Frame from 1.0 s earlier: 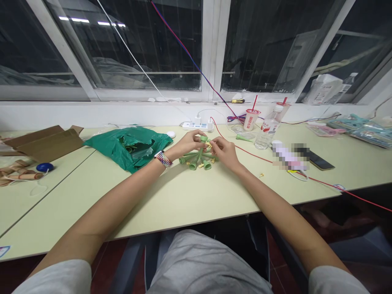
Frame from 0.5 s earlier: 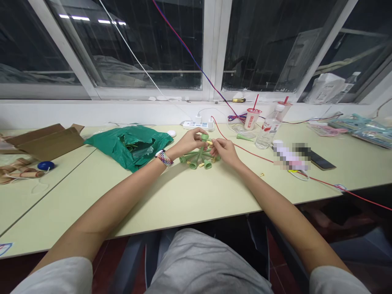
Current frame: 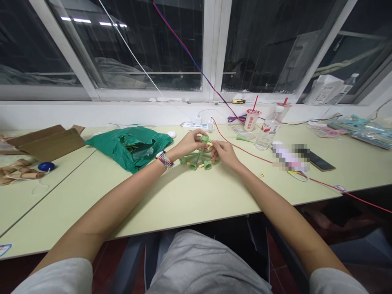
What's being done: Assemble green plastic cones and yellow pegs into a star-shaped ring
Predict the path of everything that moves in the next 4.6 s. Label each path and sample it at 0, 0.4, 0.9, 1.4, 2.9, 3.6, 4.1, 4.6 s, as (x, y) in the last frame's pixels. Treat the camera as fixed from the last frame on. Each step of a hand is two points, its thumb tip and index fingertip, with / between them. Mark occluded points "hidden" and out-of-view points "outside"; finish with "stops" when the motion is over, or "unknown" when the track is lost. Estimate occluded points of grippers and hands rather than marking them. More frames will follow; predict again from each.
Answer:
green plastic cone: (204, 142) (208, 140) (207, 140) (207, 141) (212, 146) (208, 144) (190, 143) (188, 148)
left hand: (208, 146)/(208, 139) (209, 146)/(211, 136) (212, 146)/(211, 138) (211, 146)/(211, 139) (211, 147)/(213, 140) (212, 140)/(210, 140) (190, 138)/(186, 137) (183, 143)/(181, 144)

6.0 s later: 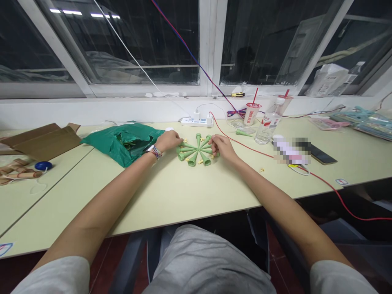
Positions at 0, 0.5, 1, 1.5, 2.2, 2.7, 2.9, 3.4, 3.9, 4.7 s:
right hand: (210, 133)/(210, 144) (210, 133)/(210, 144) (210, 133)/(210, 144) (210, 134)/(211, 145) (224, 148)/(221, 146) (219, 153)/(218, 150) (218, 154)/(218, 151) (216, 154)/(217, 151) (216, 148)/(218, 150) (242, 136)/(241, 131)

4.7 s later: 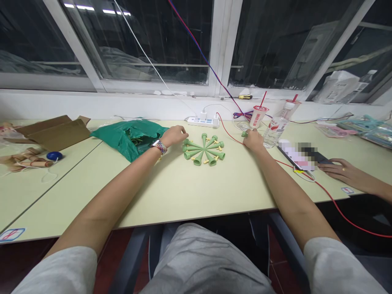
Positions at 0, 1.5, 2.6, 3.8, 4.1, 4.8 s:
green plastic cone: (246, 135) (166, 104) (201, 127) (204, 130) stops
small yellow peg: (159, 160) (159, 160) (211, 130) (209, 131) stops
left hand: (186, 135)/(186, 135) (169, 91)/(166, 96) (202, 129)/(203, 121) (207, 132)/(203, 126) (207, 136)/(201, 130) (204, 134)/(198, 128)
right hand: (247, 138)/(247, 133) (168, 151)/(166, 148) (212, 131)/(210, 130) (208, 131)/(208, 131) stops

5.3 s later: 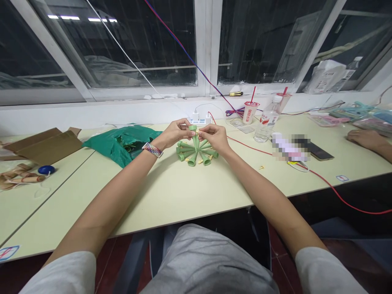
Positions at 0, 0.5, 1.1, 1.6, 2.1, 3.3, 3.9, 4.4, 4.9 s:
green plastic cone: (194, 133) (195, 134) (183, 124) (189, 128) (192, 131) (195, 132) (198, 132) (202, 131) (204, 138)
small yellow peg: (197, 131) (198, 133) (187, 123) (193, 128) hidden hidden hidden hidden hidden
small yellow peg: (261, 167) (261, 167) (261, 167) (234, 147) (198, 129) (202, 133) (204, 131) (207, 130) hidden
left hand: (197, 136)/(190, 130) (197, 136)/(190, 131) (189, 125)/(185, 117) (196, 131)/(190, 123) (198, 134)/(194, 127) (202, 136)/(197, 129) (204, 137)/(198, 128) (204, 137)/(203, 127) (210, 135)/(207, 133)
right hand: (196, 132)/(200, 133) (196, 133)/(201, 133) (256, 163)/(256, 160) (233, 148)/(233, 149) (199, 132)/(201, 130) (202, 127)/(205, 137) (205, 124)/(208, 139) (204, 123)/(214, 136) (207, 131)/(211, 138)

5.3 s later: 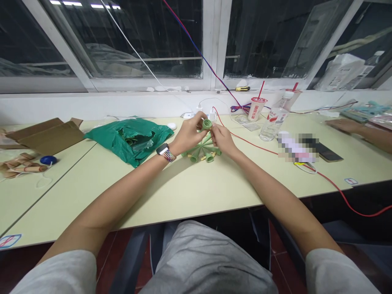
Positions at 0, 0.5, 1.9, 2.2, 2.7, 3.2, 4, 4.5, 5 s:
green plastic cone: (207, 127) (208, 128) (205, 128) (205, 129) (205, 130) (206, 128) (188, 131) (190, 135) (190, 136)
small yellow peg: hidden hidden (211, 125) (211, 127) (211, 128) (212, 127) (191, 126) (193, 131) (193, 133)
left hand: (209, 133)/(207, 123) (210, 134)/(209, 126) (210, 126)/(207, 125) (210, 128)/(206, 129) (211, 130)/(207, 131) (211, 128)/(205, 129) (189, 126)/(185, 128) (189, 130)/(186, 135) (189, 132)/(186, 136)
right hand: (210, 120)/(213, 134) (212, 119)/(215, 133) (206, 127)/(212, 126) (206, 128)/(212, 128) (206, 129)/(212, 129) (206, 128)/(212, 128) (213, 127)/(215, 126) (215, 130)/(214, 127) (214, 131)/(213, 129)

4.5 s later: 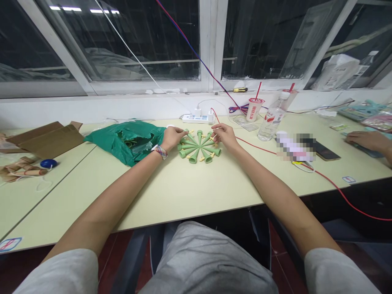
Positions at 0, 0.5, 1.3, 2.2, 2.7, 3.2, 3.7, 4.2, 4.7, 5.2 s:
left hand: (188, 132)/(185, 137) (188, 134)/(185, 138) (186, 134)/(186, 138) (175, 136)/(180, 137) (173, 139)/(175, 135) unknown
right hand: (214, 131)/(212, 128) (212, 132)/(211, 130) (211, 132)/(211, 131) (225, 133)/(222, 133) (226, 136)/(219, 133) (223, 136)/(215, 134) stops

